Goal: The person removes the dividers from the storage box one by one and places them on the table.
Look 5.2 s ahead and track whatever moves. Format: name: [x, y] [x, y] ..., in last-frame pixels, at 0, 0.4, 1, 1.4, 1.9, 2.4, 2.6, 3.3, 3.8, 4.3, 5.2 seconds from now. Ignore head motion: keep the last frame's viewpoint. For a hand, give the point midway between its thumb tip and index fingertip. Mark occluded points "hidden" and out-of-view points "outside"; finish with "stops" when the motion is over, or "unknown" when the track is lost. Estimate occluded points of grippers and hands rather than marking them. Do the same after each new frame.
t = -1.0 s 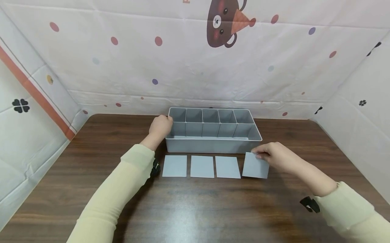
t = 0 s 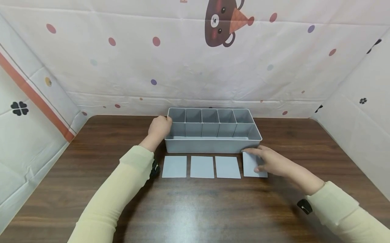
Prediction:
right hand: [250, 163] [250, 163] [252, 160] [261, 126] [254, 107] [244, 108] [240, 111] [235, 117] [235, 117] [235, 116] [236, 108]

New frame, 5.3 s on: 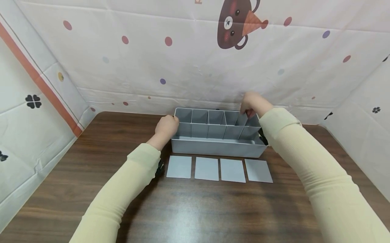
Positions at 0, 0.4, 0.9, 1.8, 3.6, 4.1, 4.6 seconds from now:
gray square plastic divider: [243, 119] [242, 119] [243, 118] [245, 116] [232, 111] [198, 169] [182, 186]
right hand: [245, 111] [245, 111] [248, 108] [251, 106] [237, 103] [196, 159] [177, 177]

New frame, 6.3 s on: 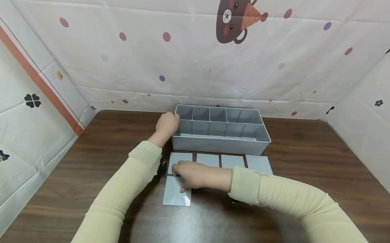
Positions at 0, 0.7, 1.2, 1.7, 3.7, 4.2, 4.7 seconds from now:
right hand: [179, 187] [179, 185] [187, 159] [212, 109] [228, 116] [228, 114] [228, 113]

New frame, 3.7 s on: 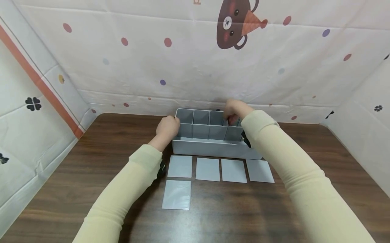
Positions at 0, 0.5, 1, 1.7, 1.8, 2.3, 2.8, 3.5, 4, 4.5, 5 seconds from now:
gray square plastic divider: [227, 119] [226, 120] [226, 120] [226, 119] [226, 119] [227, 119] [228, 118] [229, 113] [222, 125] [221, 159] [215, 189]
right hand: [228, 120] [228, 118] [228, 117] [230, 113] [230, 112] [231, 109] [232, 107] [233, 100] [225, 117] [223, 153] [217, 181]

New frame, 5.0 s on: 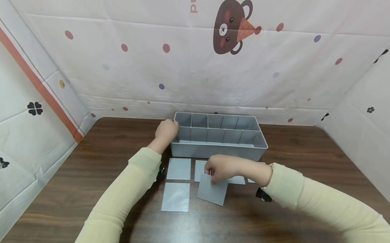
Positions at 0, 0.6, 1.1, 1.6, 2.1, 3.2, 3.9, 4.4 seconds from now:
gray square plastic divider: [213, 190] [207, 199] stops
right hand: [215, 182] [206, 194] [204, 194] [207, 193] [206, 192] [214, 129] [210, 106] [208, 106]

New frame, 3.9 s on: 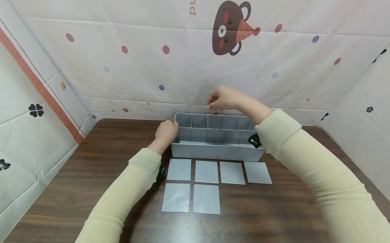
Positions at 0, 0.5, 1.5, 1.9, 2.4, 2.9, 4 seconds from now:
right hand: [209, 106] [208, 107] [210, 118] [208, 120] [207, 123] [208, 121] [209, 116]

